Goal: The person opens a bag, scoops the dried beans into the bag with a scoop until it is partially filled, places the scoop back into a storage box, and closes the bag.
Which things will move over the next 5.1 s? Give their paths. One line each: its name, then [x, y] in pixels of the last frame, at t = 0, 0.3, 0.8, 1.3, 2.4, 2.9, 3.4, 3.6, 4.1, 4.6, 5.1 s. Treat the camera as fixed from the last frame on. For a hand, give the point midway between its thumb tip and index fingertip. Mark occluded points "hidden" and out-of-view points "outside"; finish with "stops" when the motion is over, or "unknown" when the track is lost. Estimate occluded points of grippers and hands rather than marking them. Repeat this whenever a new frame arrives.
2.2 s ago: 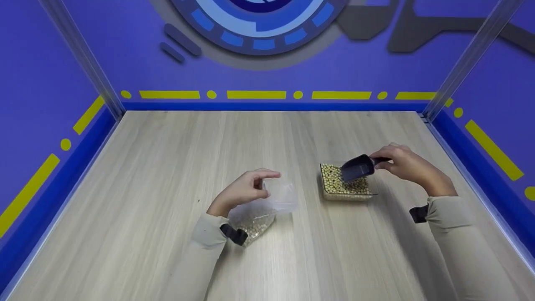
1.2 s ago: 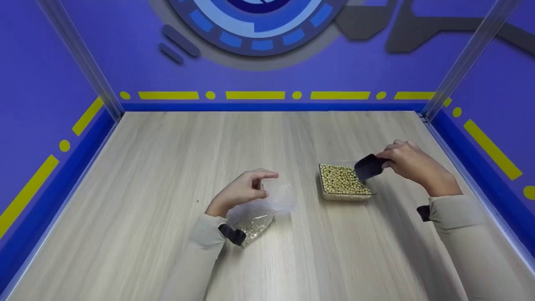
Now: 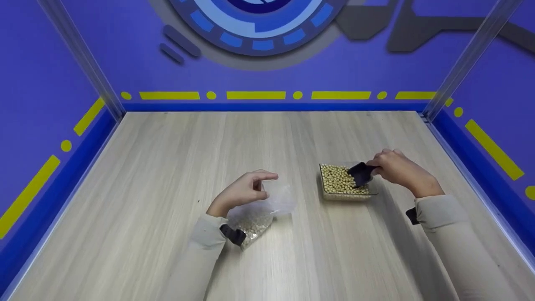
black plastic scoop: [361, 173] [361, 174] [359, 175] [357, 176] [354, 175] [351, 176] stops
right hand: [372, 175] [372, 175] [371, 175] [369, 176] [364, 176] [360, 178] [357, 179] [356, 180] [357, 178] stops

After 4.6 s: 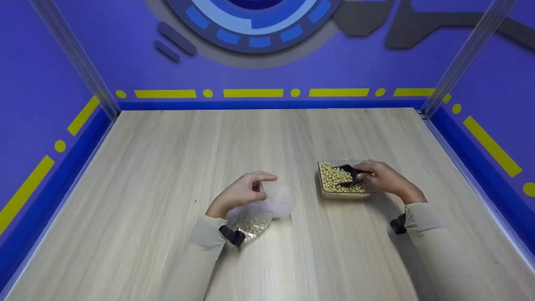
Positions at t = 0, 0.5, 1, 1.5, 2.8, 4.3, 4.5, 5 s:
black plastic scoop: [346, 174] [347, 175] [347, 174] [345, 174] [344, 174] [332, 164] [326, 167] [312, 174]
right hand: [357, 175] [358, 174] [359, 173] [360, 173] [361, 173] [347, 166] [341, 168] [328, 173]

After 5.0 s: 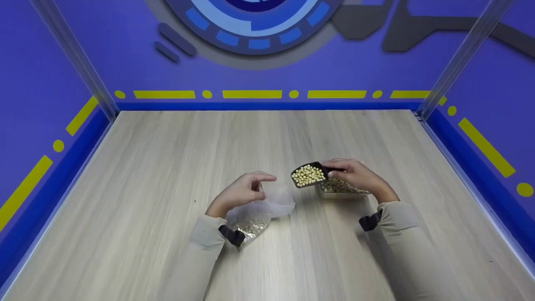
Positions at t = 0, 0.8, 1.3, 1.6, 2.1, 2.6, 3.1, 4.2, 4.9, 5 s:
black plastic scoop: [311, 174] [297, 183] stops
right hand: [326, 173] [313, 180] stops

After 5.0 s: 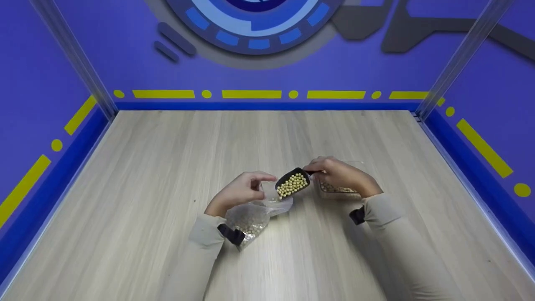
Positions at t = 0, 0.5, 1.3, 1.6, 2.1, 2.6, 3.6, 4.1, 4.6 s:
black plastic scoop: [293, 182] [293, 182] [294, 181] [294, 181] [294, 181] [296, 179] [336, 165] [351, 163] [359, 165]
right hand: [310, 177] [309, 177] [309, 178] [310, 177] [309, 177] [312, 176] [352, 164] [366, 161] [370, 162]

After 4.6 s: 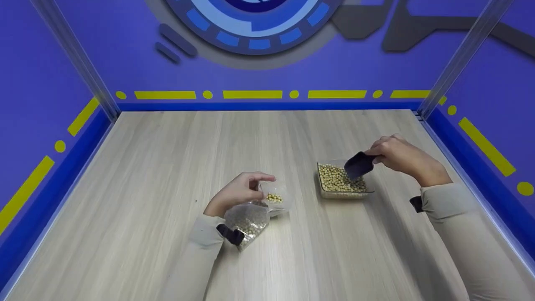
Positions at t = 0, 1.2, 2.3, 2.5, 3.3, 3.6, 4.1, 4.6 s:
black plastic scoop: [359, 165] [363, 169] [358, 173] [357, 173] [352, 174] [350, 174] [345, 176] [345, 177]
right hand: [371, 162] [376, 168] [369, 173] [368, 173] [364, 174] [362, 175] [354, 178] [353, 179]

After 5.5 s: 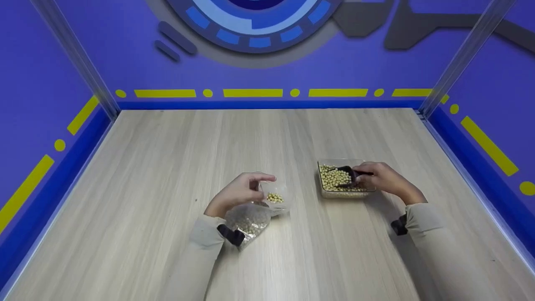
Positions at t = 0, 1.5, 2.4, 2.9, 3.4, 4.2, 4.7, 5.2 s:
black plastic scoop: [344, 176] [344, 176] [342, 176] [343, 175] [340, 170] [328, 169] [317, 172] [307, 177]
right hand: [355, 177] [357, 176] [358, 176] [359, 175] [358, 171] [345, 170] [333, 172] [323, 175]

